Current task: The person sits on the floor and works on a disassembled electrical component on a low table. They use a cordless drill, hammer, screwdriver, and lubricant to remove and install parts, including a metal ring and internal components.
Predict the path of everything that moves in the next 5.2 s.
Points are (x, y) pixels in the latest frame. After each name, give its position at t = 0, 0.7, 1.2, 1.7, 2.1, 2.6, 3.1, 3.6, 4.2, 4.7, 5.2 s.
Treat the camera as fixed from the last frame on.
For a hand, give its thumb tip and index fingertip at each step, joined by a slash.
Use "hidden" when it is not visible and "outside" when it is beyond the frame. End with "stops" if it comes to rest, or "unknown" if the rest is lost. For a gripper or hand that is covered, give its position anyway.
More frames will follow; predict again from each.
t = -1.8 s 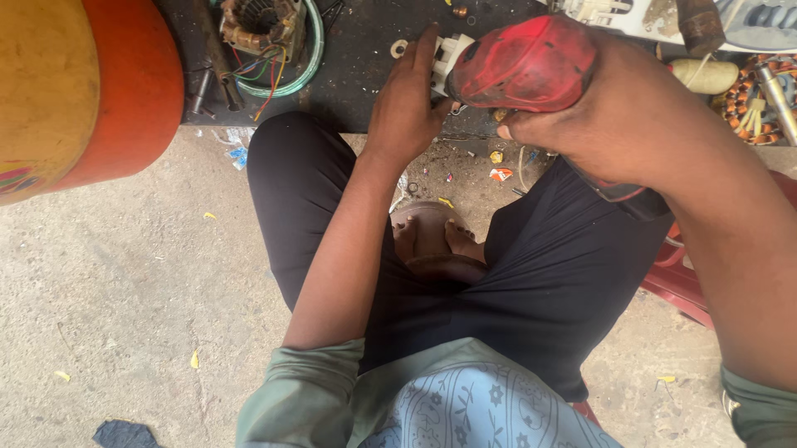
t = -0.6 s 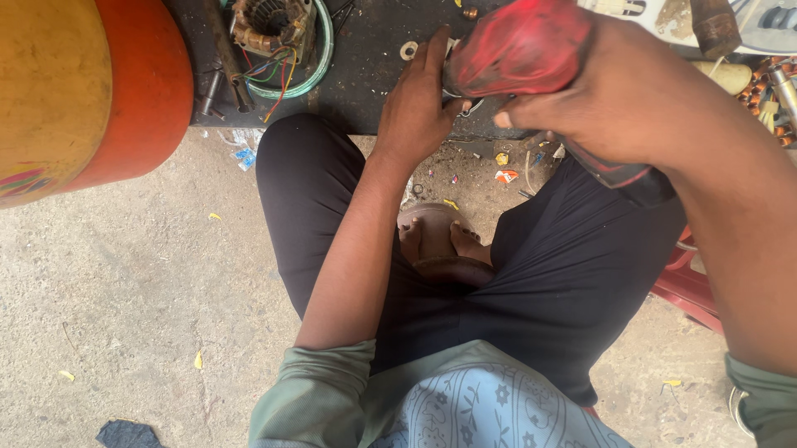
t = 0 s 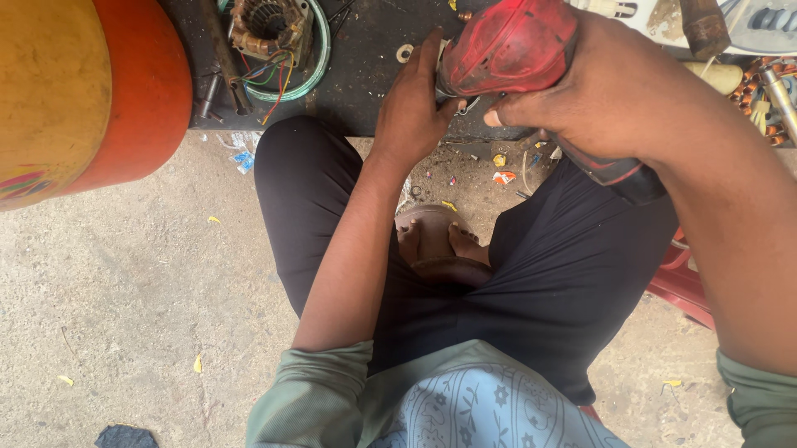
red and black cordless drill: (521, 56) (577, 50) (646, 15) (647, 32) (655, 11) (575, 36) outside (574, 5) (651, 4) (545, 8) (502, 7)
white plastic gearbox: (442, 56) (455, 61) (457, 84) (461, 100) (462, 105) (466, 109) (460, 102) (461, 100) (463, 97) (462, 97) (459, 91)
round metal motor end cover: (461, 102) (459, 100) (460, 110) (470, 120) (471, 124) (456, 128) (465, 125) (465, 122) (465, 121) (465, 122) (454, 113)
left hand: (461, 104)/(435, 27) (461, 102)/(441, 25) (456, 117)/(448, 57) (438, 127)/(452, 78) (437, 129)/(459, 76) (443, 131)/(466, 73) (444, 128)/(457, 68) (447, 128)/(460, 70) (454, 131)/(465, 59) (463, 128)/(451, 65) (459, 126)/(444, 62)
right hand: (504, 127)/(508, 66) (531, 131)/(532, 68) (572, 103)/(591, 72) (573, 133)/(583, 99) (565, 127)/(557, 79) (553, 133)/(577, 87) (529, 99)/(525, 54) (535, 103)/(549, 70) (587, 97)/(587, 61) (535, 76)/outside (510, 67)/outside

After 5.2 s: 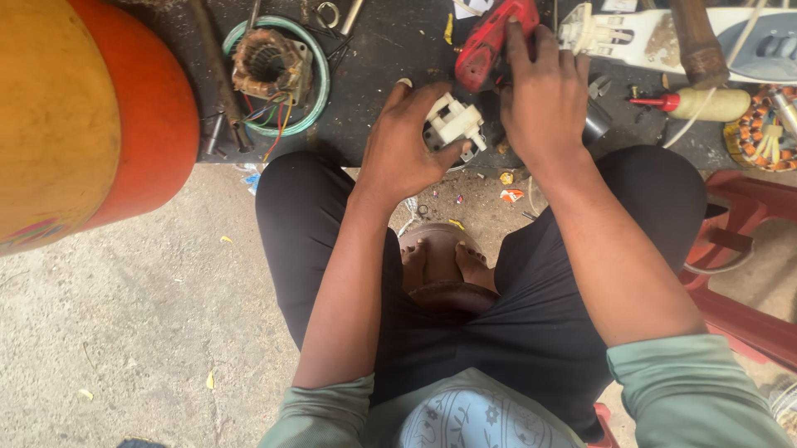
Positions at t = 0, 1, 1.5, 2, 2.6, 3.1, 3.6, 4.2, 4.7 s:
white plastic gearbox: (456, 122) (376, 43) stops
round metal motor end cover: (458, 147) (458, 147) (458, 147) (434, 128) (442, 125) (450, 129) (450, 126) stops
wooden-handled ball-peen hammer: (697, 40) (697, 40) (697, 40) (697, 40) (697, 40) (697, 40) (703, 119) (709, 206) (697, 172)
left hand: (459, 152)/(443, 91) (391, 62)/(350, 29) (431, 140)/(416, 77) (406, 150)/(421, 95) (438, 137)/(434, 87) (438, 118)/(446, 115) (440, 117)/(448, 106) (437, 116)/(448, 109) (430, 115)/(441, 103)
right hand: (511, 91)/(518, 27) (565, 15)/outside unknown

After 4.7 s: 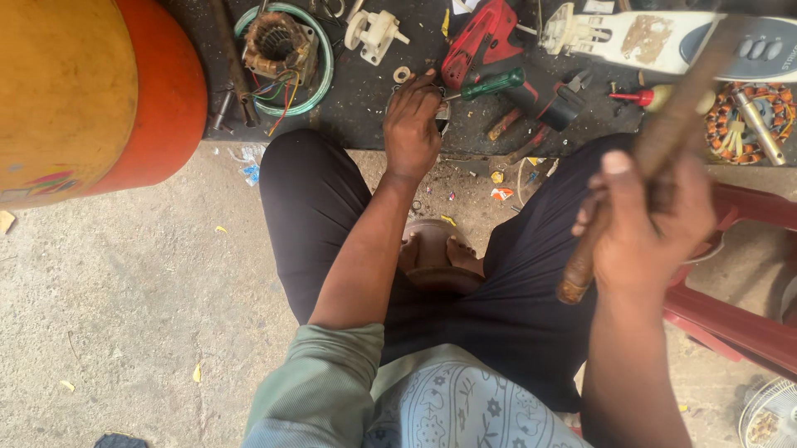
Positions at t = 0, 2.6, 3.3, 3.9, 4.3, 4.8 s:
green-handled screwdriver: (486, 86) outside stops
wooden-handled ball-peen hammer: (660, 143) (581, 108) (580, 101) (564, 103) (538, 107) (486, 161)
steel punch rod: hidden hidden hidden (417, 71) (427, 89) (422, 100)
right hand: (611, 158)/(634, 144) (554, 109)/(559, 111) (551, 106)/(560, 102) (529, 113)/(547, 93) (502, 139)/(522, 106) (467, 183)/(488, 125)

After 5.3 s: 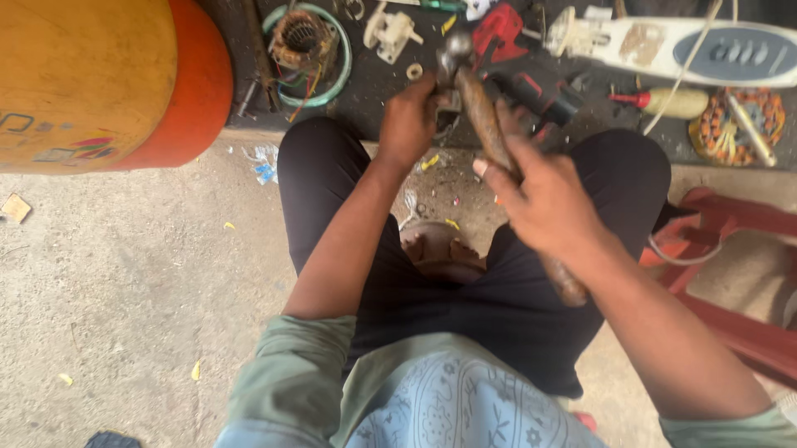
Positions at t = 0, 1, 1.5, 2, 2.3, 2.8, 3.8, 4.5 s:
round metal motor end cover: (445, 115) (445, 115) (445, 115) (445, 115) (445, 115) (448, 121) (435, 101) (425, 99)
green-handled screwdriver: (436, 5) (436, 5) (436, 5) (461, 33) (475, 50) (492, 112) stops
wooden-handled ball-peen hammer: (496, 149) (550, 116) (546, 119) (546, 116) (546, 115) (541, 113) (548, 113) (541, 108)
steel punch rod: (439, 49) outside outside stops
left hand: (434, 97)/(442, 79) outside (416, 31)/outside outside (453, 80)/(460, 65) (449, 117)/(456, 102) (435, 122)/(431, 74) (447, 113)/(448, 96)
right hand: (487, 168)/(505, 105) (532, 120)/(559, 81) (519, 127)/(560, 80) (517, 129)/(559, 81) (512, 127)/(552, 83) (503, 124)/(555, 83) (512, 127)/(566, 88) (505, 122)/(556, 78)

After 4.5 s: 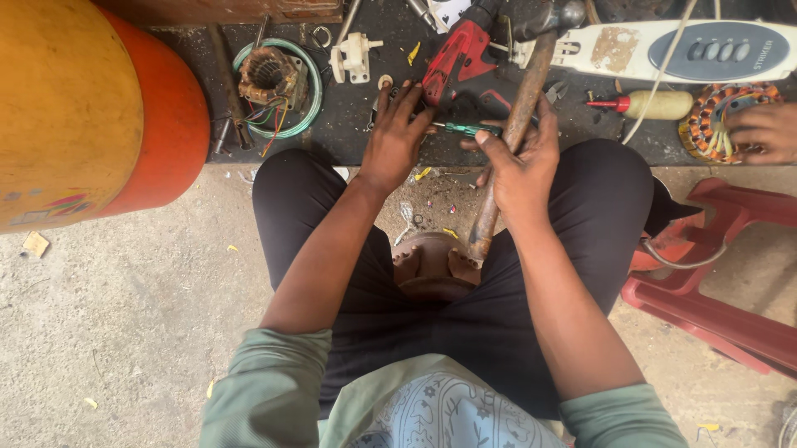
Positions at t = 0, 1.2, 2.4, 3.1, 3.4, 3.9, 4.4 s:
round metal motor end cover: (401, 118) (390, 113) (372, 106) (362, 102) (375, 115) (393, 120) (390, 120)
green-handled screwdriver: (463, 128) (449, 113) (431, 95) (418, 92) (438, 104) (311, 54) (371, 80)
wooden-handled ball-peen hammer: (519, 118) (507, 211) (562, 169) (499, 150) (554, 157) (549, 152) (548, 152)
left hand: (429, 127)/(429, 110) (411, 114)/(413, 109) (386, 109)/(392, 99) (374, 106)/(380, 100) (397, 112)/(402, 104) (349, 96)/(348, 98) (391, 125)/(369, 122)
right hand: (484, 135)/(533, 86) (500, 211)/(500, 213) (521, 180)/(526, 173) (492, 168)/(498, 159) (534, 164)/(534, 142) (537, 157)/(532, 138) (534, 155)/(528, 139)

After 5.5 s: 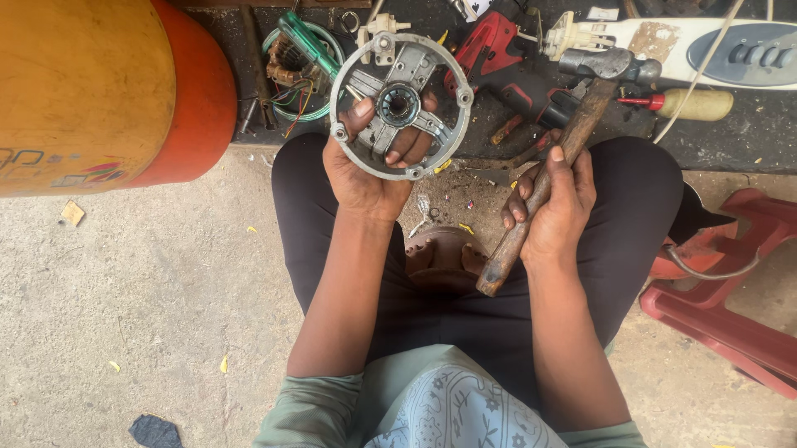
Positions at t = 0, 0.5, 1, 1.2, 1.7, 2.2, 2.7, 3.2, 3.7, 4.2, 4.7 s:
round metal motor end cover: (400, 106) (403, 106) (393, 116) (408, 141) (416, 118) (391, 78) (415, 72) (417, 57) (419, 130) (433, 117) (432, 114)
green-handled screwdriver: (311, 47) (318, 53) (334, 54) (373, 62) (538, 38) (500, 60) (509, 58) (519, 55) (505, 83) (475, 135) (475, 140)
wooden-handled ball-peen hammer: (567, 147) (523, 110) (505, 58) (501, 31) stops
left hand: (362, 103)/(400, 85) (364, 107)/(395, 91) (367, 110)/(398, 105) (388, 123)/(408, 119) (387, 109)/(406, 103) (323, 25)/(378, 34) (348, 17)/(400, 30) (378, 31)/(378, 5) (433, 155)/(415, 96) (432, 146)/(420, 84) (431, 138)/(420, 83)
right hand: (559, 148)/(550, 135) (501, 130)/(551, 70) (497, 68)/(518, 41) (471, 66)/(476, 31) (538, 27)/outside (513, 49)/(531, 33) (526, 44)/(535, 25) (534, 43)/(552, 38) (486, 79)/(526, 59) (465, 139)/(492, 141) (464, 146)/(483, 155)

